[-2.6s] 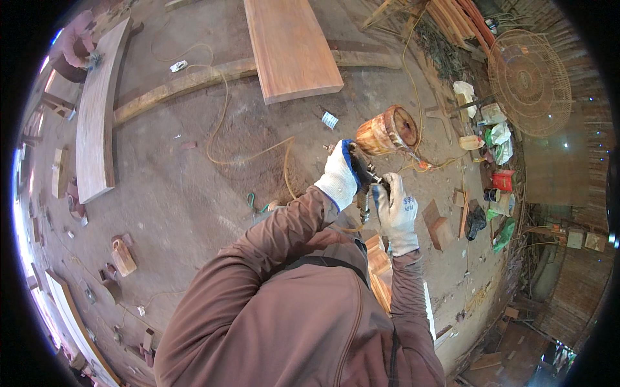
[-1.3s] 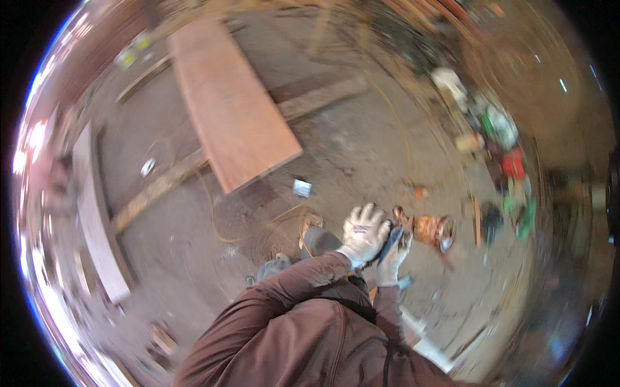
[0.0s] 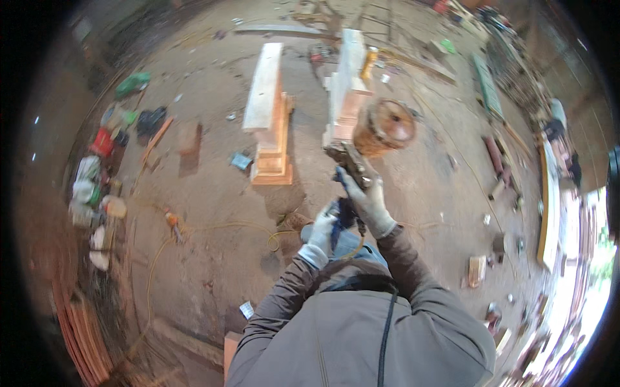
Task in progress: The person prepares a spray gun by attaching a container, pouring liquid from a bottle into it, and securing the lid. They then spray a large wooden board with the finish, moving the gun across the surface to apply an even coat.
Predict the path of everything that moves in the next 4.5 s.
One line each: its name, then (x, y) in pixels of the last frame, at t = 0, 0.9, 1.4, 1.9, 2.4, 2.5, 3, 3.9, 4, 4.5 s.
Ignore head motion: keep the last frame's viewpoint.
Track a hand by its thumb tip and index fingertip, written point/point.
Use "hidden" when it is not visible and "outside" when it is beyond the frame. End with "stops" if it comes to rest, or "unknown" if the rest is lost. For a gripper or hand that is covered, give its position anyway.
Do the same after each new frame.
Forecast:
stained spray gun with cup: (368, 145) (504, 210) (509, 222) (506, 233) (498, 225) (497, 227) (482, 236) (503, 252) (500, 256) (521, 267)
orange air hose: (354, 250) (442, 216) (462, 215) (458, 218) (509, 249) (509, 249) (509, 249) (509, 249) (509, 249) hidden
left hand: (339, 210)/(344, 199) (464, 242)/(468, 243) (469, 247)/(473, 248) (463, 255)/(466, 257) (461, 236)/(465, 245) (468, 221)/(469, 227) (474, 226)/(473, 227) (490, 242)/(485, 245) (490, 246)/(485, 247) (518, 255)/(511, 265)
right hand: (341, 173)/(341, 159) (494, 210)/(496, 205) (500, 219)/(504, 214) (496, 229)/(501, 224) (491, 227)/(496, 223) (488, 228)/(494, 222) (472, 245)/(479, 240) (503, 264)/(507, 259) (501, 268)/(503, 265) (522, 273)/(523, 271)

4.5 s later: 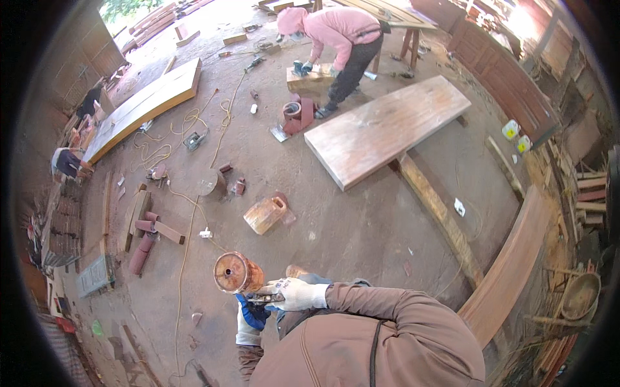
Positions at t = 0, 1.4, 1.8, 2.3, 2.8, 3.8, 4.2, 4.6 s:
stained spray gun with cup: (248, 283) (236, 212) (244, 228) (234, 198) (228, 197) (231, 178) (235, 184) (239, 184)
left hand: (237, 293)/(257, 289) (247, 236)/(254, 226) (260, 247)/(264, 236) (245, 258)/(250, 252) (265, 231)/(270, 224) (246, 230)/(249, 219) (237, 232)/(243, 213) (233, 223)/(237, 213)
right hand: (268, 308)/(257, 295) (268, 190)/(260, 186) (272, 208)/(259, 204) (261, 210)/(244, 212) (249, 212)/(234, 211) (252, 198)/(240, 197) (253, 198)/(241, 198) (258, 198)/(242, 198)

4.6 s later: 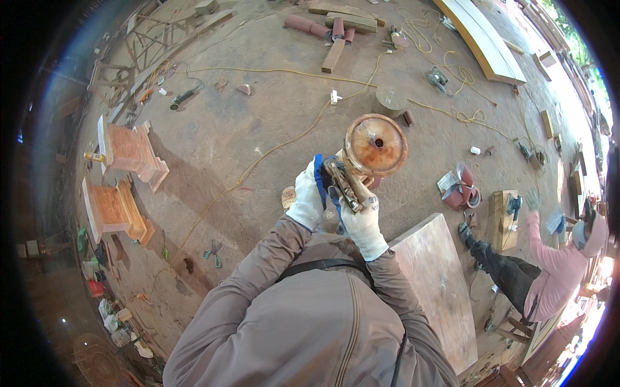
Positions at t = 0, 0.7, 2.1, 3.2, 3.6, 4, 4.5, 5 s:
stained spray gun with cup: (362, 166) (358, 170) (330, 162) (375, 119) (377, 117) (369, 113) (357, 127) (352, 132)
left hand: (314, 158)/(328, 161) (315, 156)/(326, 158) (298, 170)/(314, 173) (359, 203)/(370, 194) (356, 200)/(366, 187) (352, 192)/(364, 182) (300, 132)/(321, 138) (307, 132)/(323, 138)
right hand: (339, 196)/(341, 174) (340, 199)/(340, 178) (332, 202)/(343, 181) (341, 157)/(347, 141) (340, 156)/(344, 140) (333, 153)/(337, 135) (329, 161)/(334, 139) (327, 168)/(328, 148)

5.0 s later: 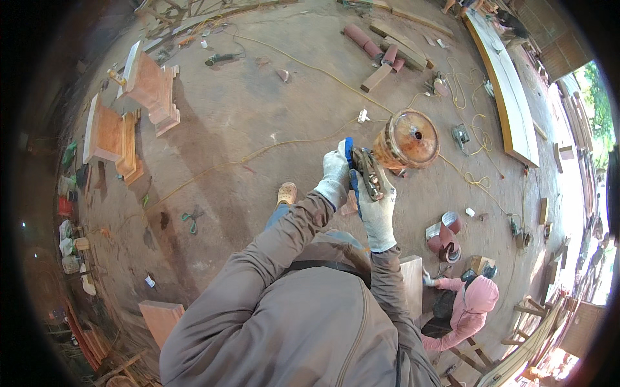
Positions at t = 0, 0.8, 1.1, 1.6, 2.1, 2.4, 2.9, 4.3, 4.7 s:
stained spray gun with cup: (387, 155) (371, 156) (364, 156) (361, 155) (365, 156) (368, 157) (382, 151) (104, 81) (73, 190)
orange air hose: (362, 249) (362, 249) (362, 249) (362, 249) (362, 249) (362, 249) (362, 249) (177, 244) (114, 242)
left hand: (345, 139)/(356, 150) (326, 148)/(351, 154) (318, 152)/(345, 157) (318, 157)/(342, 157) (323, 156)/(348, 157) (329, 154)/(351, 158) (341, 185)/(350, 193) (189, 272)/(191, 276) (134, 261)/(142, 260)
right hand: (357, 178)/(364, 161) (372, 194)/(378, 196) (370, 198)/(374, 193) (372, 190)/(377, 187) (368, 193)/(375, 195) (356, 195)/(371, 179) (358, 178)/(359, 162) (112, 95)/(114, 92) (83, 189)/(81, 194)

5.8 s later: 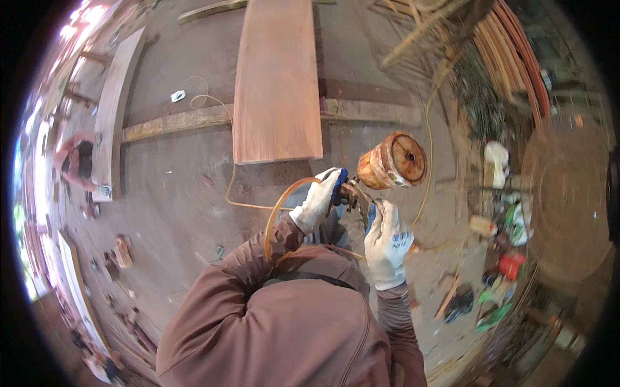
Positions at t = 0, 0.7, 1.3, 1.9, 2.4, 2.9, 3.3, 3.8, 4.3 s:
stained spray gun with cup: (373, 176) (386, 28) (370, 47) (365, 62) (356, 67) (345, 69) (352, 65) stops
orange air hose: (276, 208) (333, 54) (373, 54) (357, 119) (340, 133) (366, 111) (358, 111) stops
left hand: (339, 172)/(347, 178) (364, 38)/(369, 44) (364, 65)/(355, 62) (317, 124)/(313, 128) (319, 122)/(316, 127) (359, 97)/(359, 99) (362, 92)/(366, 97) (364, 96)/(366, 99) (364, 99)/(364, 98)
right hand: (379, 211)/(383, 203) (406, 41)/(409, 39) (389, 62)/(383, 65) (366, 74)/(362, 72) (352, 77)/(349, 75) (343, 80)/(340, 76) (349, 74)/(346, 72) stops

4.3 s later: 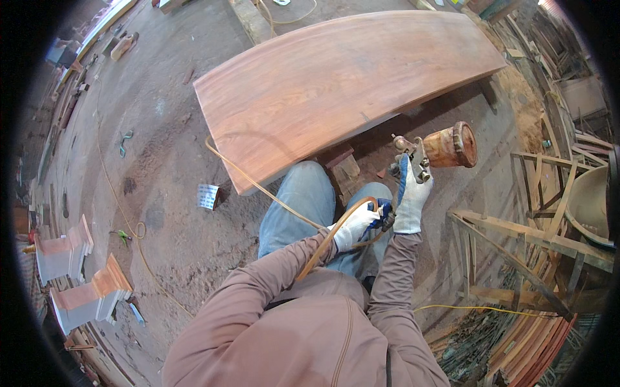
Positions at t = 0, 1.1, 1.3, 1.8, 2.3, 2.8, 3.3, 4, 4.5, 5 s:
stained spray gun with cup: (426, 154) (392, 174) (394, 170) (442, 205) (463, 226) (462, 210) (422, 167) (408, 142) stops
orange air hose: (339, 222) (291, 188) (294, 187) (300, 196) (274, 176) (269, 173) (254, 166) (253, 162) (307, 203) (299, 190)
left hand: (379, 212)/(382, 211) (361, 162)/(364, 170) (363, 158)/(366, 167) (349, 140)/(339, 134) (269, 126)/(262, 120) (264, 128)/(259, 122) (266, 129)/(262, 122) (266, 130)/(264, 123) (370, 190)/(370, 193) (366, 189)/(366, 199)
right hand: (405, 156)/(407, 148) (397, 203)/(402, 198) (395, 205)/(402, 198) (424, 208)/(425, 202) (447, 217)/(450, 215) (447, 202)/(448, 201) (400, 174)/(406, 169) (386, 149)/(392, 146) (386, 142)/(390, 137) (384, 146)/(390, 140)

